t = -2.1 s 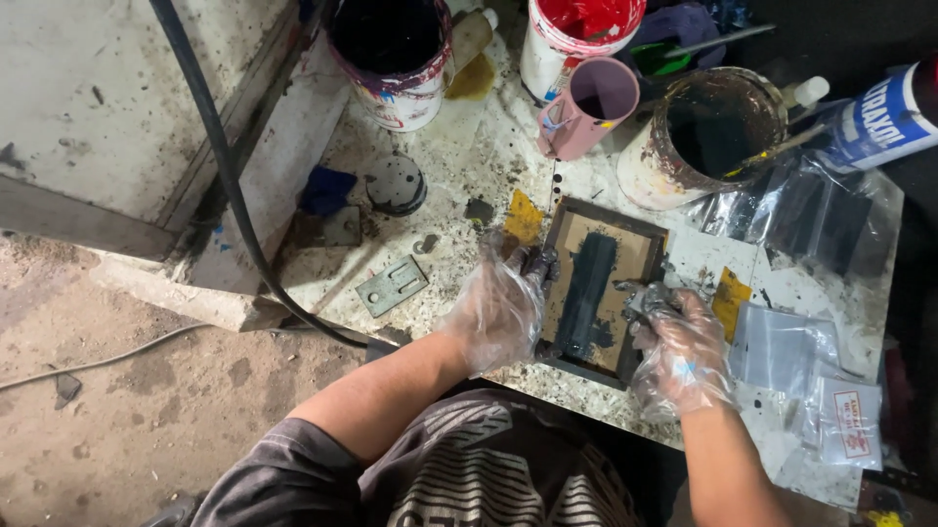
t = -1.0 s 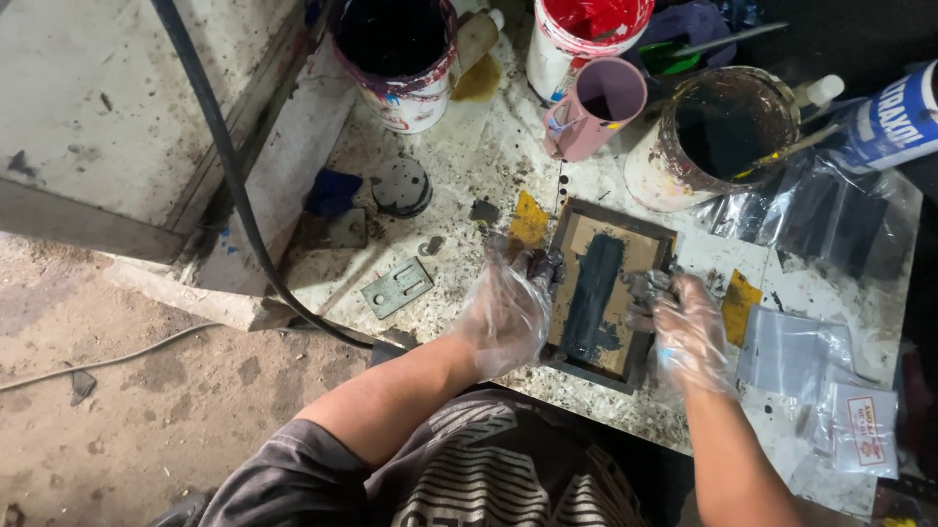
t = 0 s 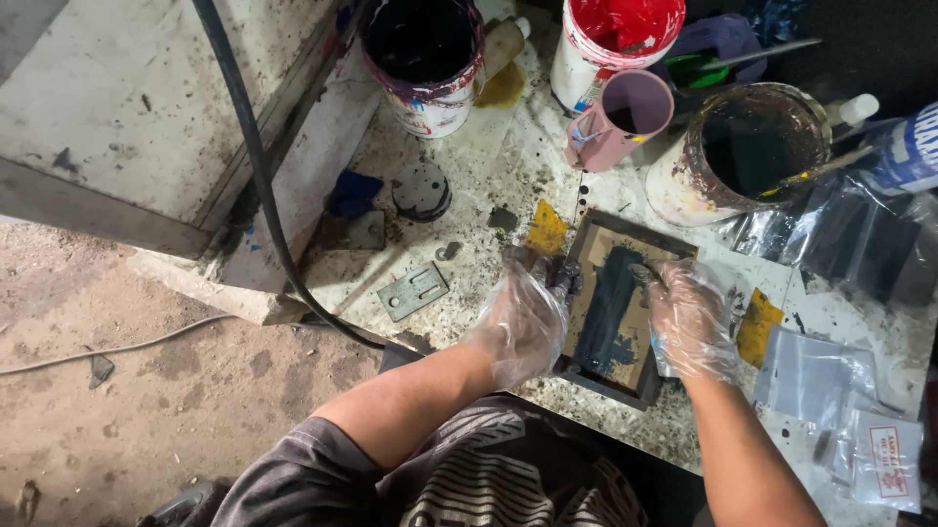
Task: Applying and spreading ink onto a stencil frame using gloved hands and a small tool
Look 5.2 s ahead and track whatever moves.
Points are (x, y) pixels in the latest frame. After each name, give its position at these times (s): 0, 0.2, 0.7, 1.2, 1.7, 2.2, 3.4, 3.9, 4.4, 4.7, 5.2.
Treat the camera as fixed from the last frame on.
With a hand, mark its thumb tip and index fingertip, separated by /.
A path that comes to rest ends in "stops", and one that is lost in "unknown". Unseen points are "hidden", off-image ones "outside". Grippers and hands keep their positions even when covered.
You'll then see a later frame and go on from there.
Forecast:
small ink-stained squeegee: (642, 274) (644, 273) (628, 253) (622, 261) (596, 333) (640, 264) (594, 351) (623, 314) (627, 278) (609, 315) (591, 359)
left hand: (515, 294)/(522, 289) (505, 291)/(534, 281) (505, 313)/(535, 284) (506, 275)/(521, 281) (506, 287)/(542, 281) (511, 298)/(501, 283) (516, 319)/(524, 299) (535, 341)/(536, 309) (524, 345)/(519, 340) (513, 307)/(518, 296) (536, 336)/(530, 320)
right hand: (653, 286)/(651, 271) (648, 284)/(645, 271) (633, 266)/(641, 261) (634, 275)/(638, 284) (626, 372)/(614, 375) (674, 303)/(662, 270) (649, 369)/(643, 375) (677, 351)/(652, 319) (665, 286)/(669, 304) (660, 342)/(640, 344) (643, 389)/(632, 372)

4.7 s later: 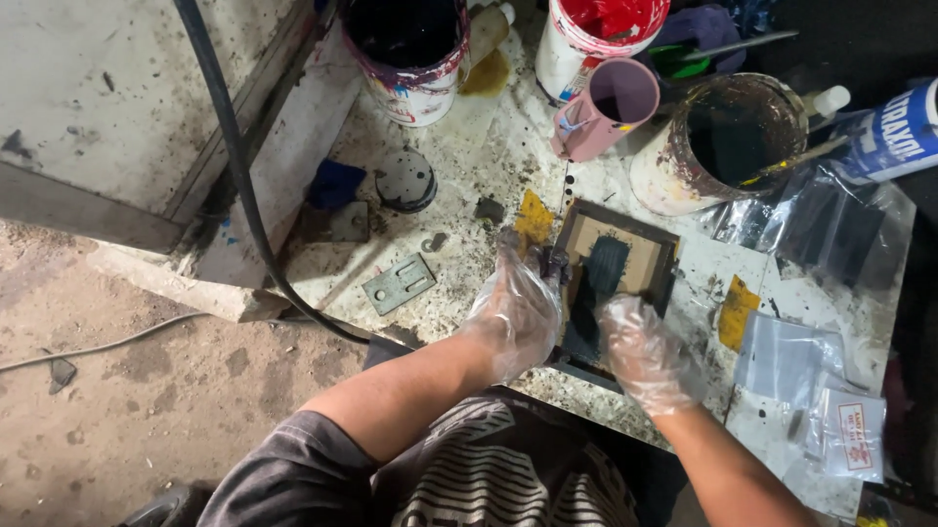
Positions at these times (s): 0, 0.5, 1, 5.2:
small ink-stained squeegee: (595, 305) (578, 348) (610, 243) (583, 340)
left hand: (500, 299)/(505, 287) (523, 327)/(517, 311) (487, 278)/(497, 284) (490, 315)/(534, 311)
right hand: (645, 330)/(625, 332) (629, 377)/(618, 361) (631, 241)/(629, 260) (634, 384)/(614, 361)

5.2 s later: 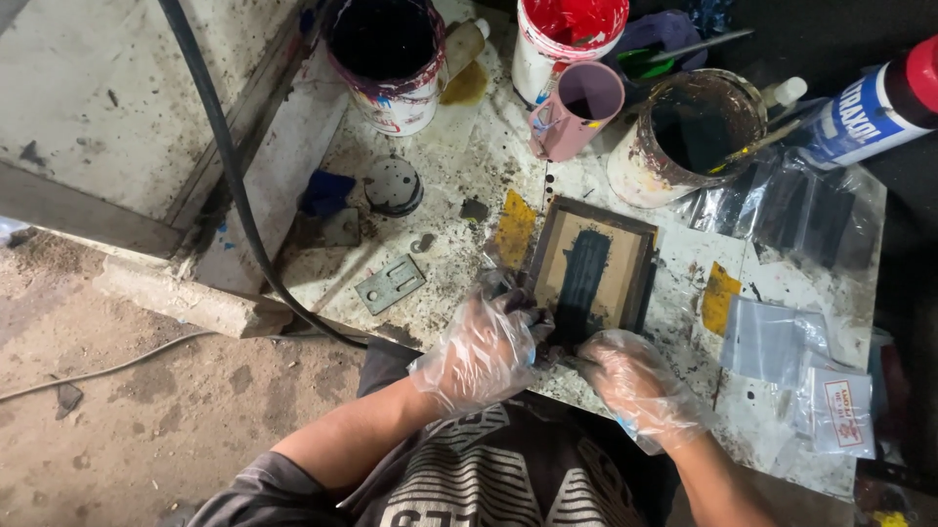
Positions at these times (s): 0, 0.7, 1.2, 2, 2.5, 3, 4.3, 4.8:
wooden stencil screen frame: (588, 288) (591, 284) (587, 289) (603, 292) (605, 297) (589, 284) (517, 264) (523, 268)
small ink-stained squeegee: (572, 331) (573, 331) (509, 332) stops
left hand: (478, 308)/(520, 301) (500, 287)/(529, 278) (511, 291)/(508, 293) (533, 259)/(539, 256) (528, 260)/(536, 257) (533, 253)/(525, 253) (453, 255)/(440, 262) (441, 252)/(426, 244)
right hand: (619, 366)/(599, 346) (635, 381)/(587, 348) (802, 340)/(752, 289) (724, 331)/(729, 301) (726, 320)/(783, 302) (711, 330)/(727, 304) (744, 280)/(736, 283) (743, 312)/(709, 269)

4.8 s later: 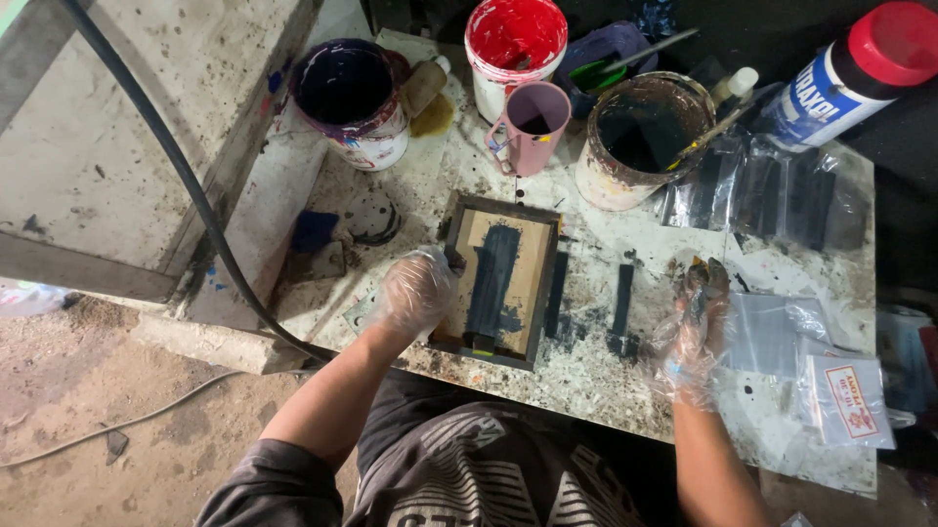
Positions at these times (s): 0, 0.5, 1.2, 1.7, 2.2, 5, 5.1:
left hand: (417, 272)/(400, 266) (422, 270)/(432, 271) (425, 257)/(434, 227) (453, 293)/(403, 259) (395, 229)/(407, 228) (418, 251)/(389, 235) (399, 255)/(385, 254)
right hand: (720, 301)/(679, 262) (716, 300)/(687, 272) (715, 272)/(686, 255) (731, 287)/(708, 272) (628, 350)/(672, 281) (560, 321)/(556, 332) (555, 331)/(560, 328)

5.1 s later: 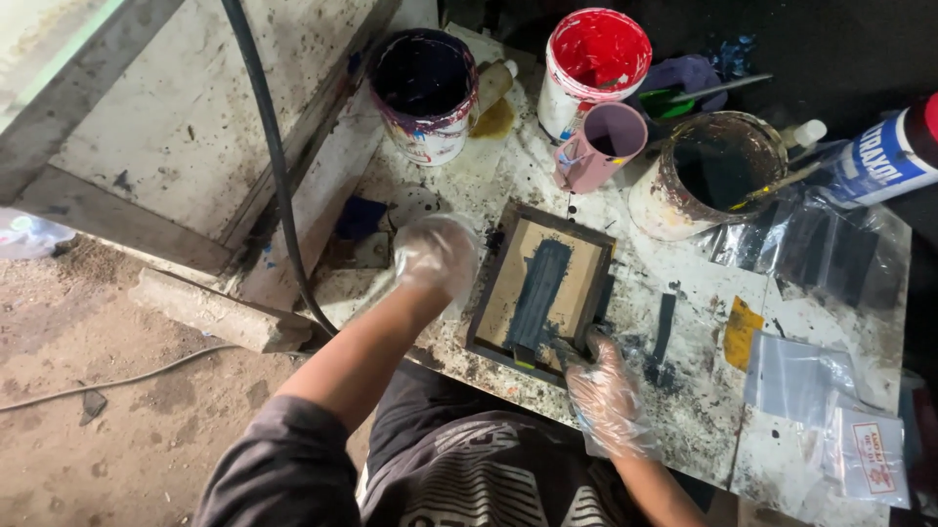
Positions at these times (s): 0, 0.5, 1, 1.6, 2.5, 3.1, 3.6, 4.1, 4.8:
small ink-stained squeegee: (525, 354) (525, 354) (525, 354) (525, 354) (531, 332) (526, 328) (568, 245) (544, 264) (523, 327)
left hand: (448, 257)/(432, 254) (371, 244)/(361, 238) (483, 307)/(479, 303) (469, 324)/(457, 322) (475, 332)/(463, 334) (478, 336)/(482, 309) (480, 322)/(465, 318) (470, 319)/(454, 321) (493, 329)/(472, 318)
right hand: (585, 352)/(591, 350) (591, 344)/(590, 346) (592, 350)/(589, 336) (573, 361)/(582, 335) (599, 395)/(550, 347) (574, 343)/(537, 315) (560, 234)/(563, 227) (574, 280)/(558, 283) (560, 361)/(536, 338)

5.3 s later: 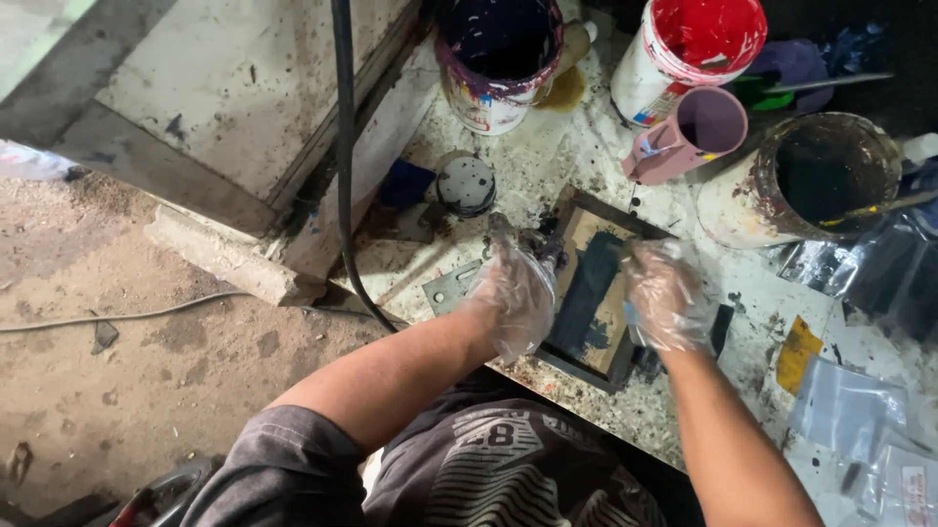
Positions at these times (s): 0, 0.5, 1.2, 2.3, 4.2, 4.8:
small ink-stained squeegee: (627, 255) (611, 280) (585, 300) (601, 258) (589, 296) (566, 338)
right hand: (657, 270)/(645, 259) (651, 333)/(632, 283) (616, 313)/(619, 323) (648, 283)/(619, 279) (623, 304)/(623, 317) (626, 373)/(599, 345)

